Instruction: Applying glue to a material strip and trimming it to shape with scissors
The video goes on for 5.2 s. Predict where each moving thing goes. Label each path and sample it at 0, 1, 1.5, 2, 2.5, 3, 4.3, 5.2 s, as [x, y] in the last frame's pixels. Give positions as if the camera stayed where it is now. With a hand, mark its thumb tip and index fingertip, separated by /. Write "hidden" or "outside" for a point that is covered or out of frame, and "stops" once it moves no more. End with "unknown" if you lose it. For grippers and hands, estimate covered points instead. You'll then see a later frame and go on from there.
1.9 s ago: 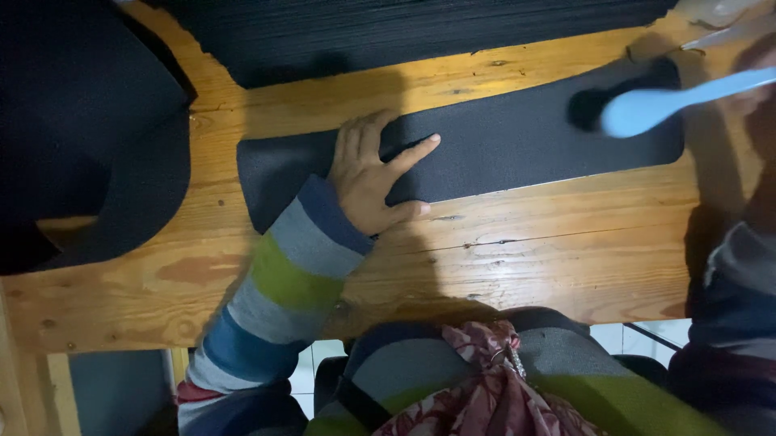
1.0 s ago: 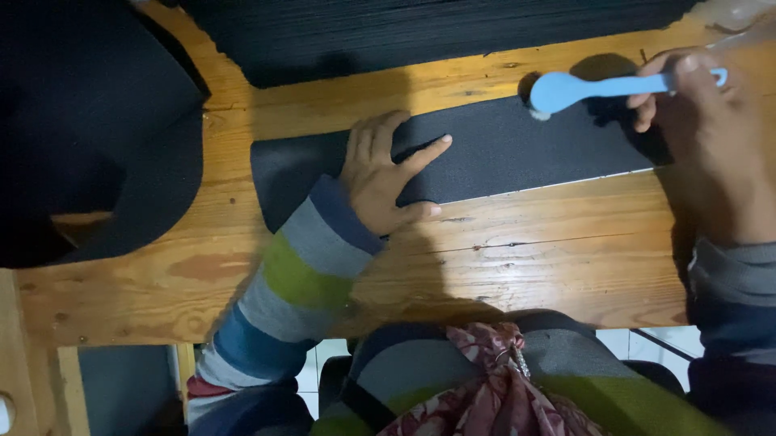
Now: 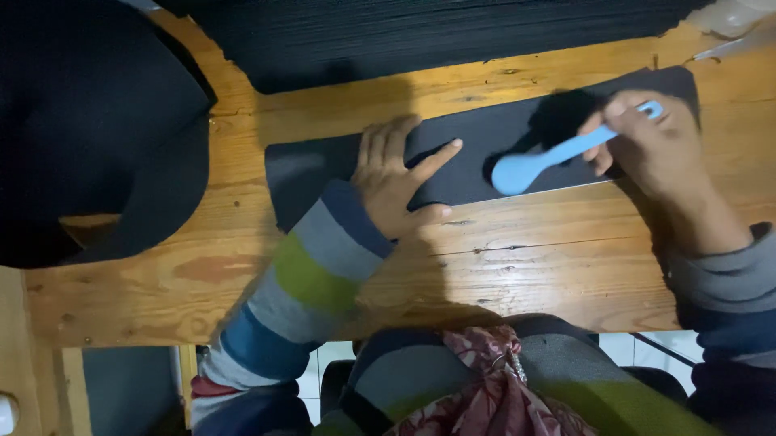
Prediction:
black fabric strip: [485, 151] [509, 172] [512, 152] [496, 154] [502, 155] [500, 155] [498, 151] [526, 146]
light blue long-handled brush: [572, 148] [568, 128] [607, 91] [563, 102] [540, 107] [595, 100] [597, 143] [560, 101]
left hand: [449, 214]/[458, 146] [470, 198]/[472, 137] [416, 213]/[422, 139] [410, 211]/[412, 138] [411, 211]/[412, 140] [413, 209]/[413, 141] [412, 208]/[413, 140] [435, 203]/[437, 133]
right hand: [606, 107]/[589, 128] [612, 91]/[592, 111] [656, 64]/[642, 82] [608, 63]/[585, 86] [579, 69]/[559, 90] [639, 61]/[630, 76] [614, 98]/[603, 121] [601, 63]/[582, 83]

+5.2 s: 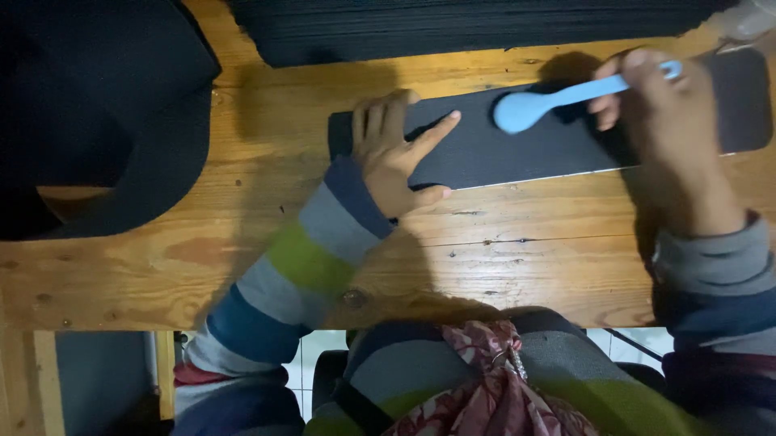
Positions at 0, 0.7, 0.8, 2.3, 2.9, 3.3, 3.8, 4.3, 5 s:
black fabric strip: [546, 136] [549, 133] [543, 137] [550, 138] [553, 132] [568, 145] [546, 128] [582, 117] [537, 136]
light blue long-handled brush: [580, 92] [513, 98] [503, 99] [554, 77] [403, 97] [421, 105] [538, 87] [446, 126] [527, 122]
left hand: [446, 191]/[455, 117] [459, 199]/[448, 90] [457, 199]/[447, 92] [367, 173]/[351, 103] [373, 173]/[323, 71] [373, 171]/[347, 91] [377, 173]/[351, 114] [337, 137]/[355, 113] [361, 158]/[351, 118]
right hand: [626, 55]/[603, 75] [553, 66]/[529, 86] [542, 62]/[517, 86] [598, 39]/[574, 68] [431, 66]/[415, 83] [448, 71]/[434, 89] [567, 37]/[561, 66] [469, 88]/[454, 111] [543, 72]/[528, 103]

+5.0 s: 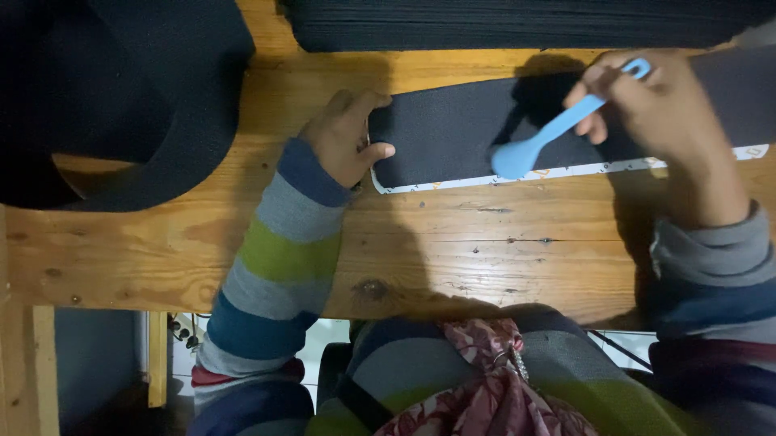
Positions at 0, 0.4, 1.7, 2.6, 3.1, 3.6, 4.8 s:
black fabric strip: [576, 136] [575, 118] [552, 137] [530, 137] [505, 129] [493, 127] [457, 113]
light blue long-handled brush: [566, 121] [588, 119] [697, 100] [629, 103] [686, 95] [696, 94] [679, 166]
left hand: [393, 148]/[386, 106] [398, 156]/[384, 101] [391, 158]/[376, 84] [368, 148]/[355, 77] [334, 148]/[326, 75] [330, 146]/[320, 73] [272, 13]/outside
right hand: [588, 72]/[569, 102] [620, 61]/[596, 93] [775, 64]/[734, 79] [685, 66]/[651, 93] [750, 59]/[711, 85] outside/[747, 87] [674, 111]/[694, 117]

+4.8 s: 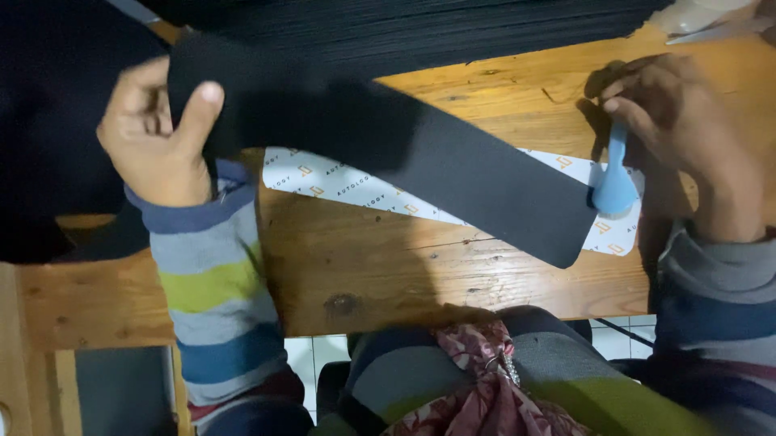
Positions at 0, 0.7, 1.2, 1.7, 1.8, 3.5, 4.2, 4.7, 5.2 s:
black fabric strip: [394, 139] [411, 52] [493, 217] [505, 215] [505, 214] [480, 218] [506, 226] [516, 228] [511, 223]
light blue long-handled brush: [617, 157] [709, 152] stops
black-handled scissors: [734, 31] [734, 31] [734, 31] [734, 31] [734, 31] hidden [591, 114] [626, 108] [609, 101]
left hand: [213, 84]/[188, 68] [244, 25]/[213, 9] [474, 119]/[484, 98] [417, 40]/outside [420, 44]/outside [456, 144]/[444, 146] [475, 174]/[480, 158] [484, 171]/[481, 156] [478, 160]/[475, 149]
right hand: [609, 106]/[629, 108] [568, 125]/[575, 115] [485, 148]/[495, 101] [525, 88]/[529, 99] [531, 85]/[536, 98] [774, 108]/[766, 89] [538, 169]/[541, 154] [558, 143]/[552, 137] [534, 146]/[539, 142]

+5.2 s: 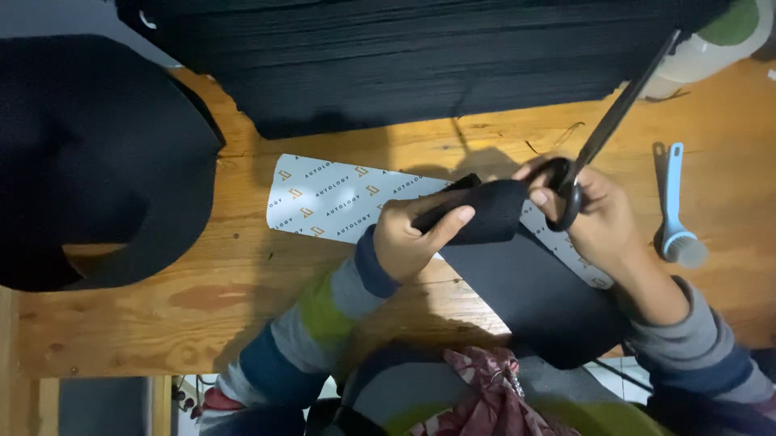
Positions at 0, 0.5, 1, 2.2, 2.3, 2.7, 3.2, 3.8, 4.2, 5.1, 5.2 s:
black fabric strip: [500, 263] [484, 259] [478, 252] [485, 258] [485, 258] [487, 259] [488, 261] [487, 260] [488, 260] [497, 266] [497, 266]
black-handled scissors: [587, 155] [533, 213] [518, 207] [520, 201] [520, 201] [520, 200] [522, 200] [520, 199] stops
left hand: [470, 204]/[467, 193] [453, 189]/[450, 180] [451, 188]/[444, 183] [460, 188]/[454, 175] [459, 191]/[453, 177] [461, 188]/[455, 175] [463, 193]/[454, 181] stops
right hand: [521, 192]/[526, 189] [520, 265]/[517, 241] [503, 258]/[524, 235] [503, 250]/[528, 233] [504, 249]/[528, 233] [505, 247]/[528, 232] [504, 247]/[527, 230] [504, 244]/[526, 229] [503, 245]/[527, 228] [498, 239]/[531, 223] [498, 241]/[532, 224]

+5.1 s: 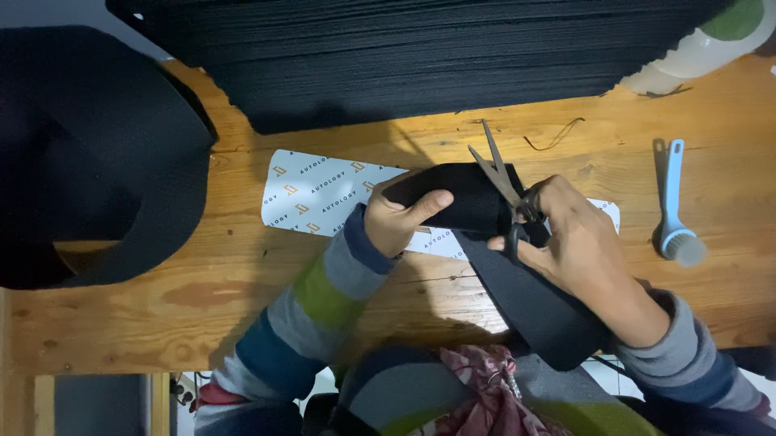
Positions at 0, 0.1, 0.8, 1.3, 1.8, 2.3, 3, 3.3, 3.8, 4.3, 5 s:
black fabric strip: [495, 264] [495, 264] [495, 269] [496, 270] [496, 270] [497, 269] [501, 247] [499, 240] [471, 282] [453, 284] [456, 271]
black-handled scissors: [514, 200] [515, 199] [516, 201] [516, 202] [516, 202] [518, 202] [572, 170] [622, 108] [655, 96] [632, 147] [613, 144]
left hand: [456, 189]/[451, 175] [457, 191]/[451, 178] [452, 188]/[447, 174] [453, 189]/[448, 171] [453, 188]/[449, 172] [456, 188]/[451, 171] [450, 186]/[447, 173] [481, 152]/[493, 88] [540, 200]/[494, 67] [512, 222]/[414, 87] [454, 180]/[431, 191]
right hand: [496, 237]/[530, 220] [496, 239]/[530, 221] [495, 243]/[531, 220] [497, 244]/[531, 223] [496, 247]/[529, 222] [497, 245]/[531, 222] [522, 215]/[539, 194] [547, 143]/[561, 97] [570, 159]/[524, 102] [537, 178]/[554, 195] [529, 190]/[543, 184]

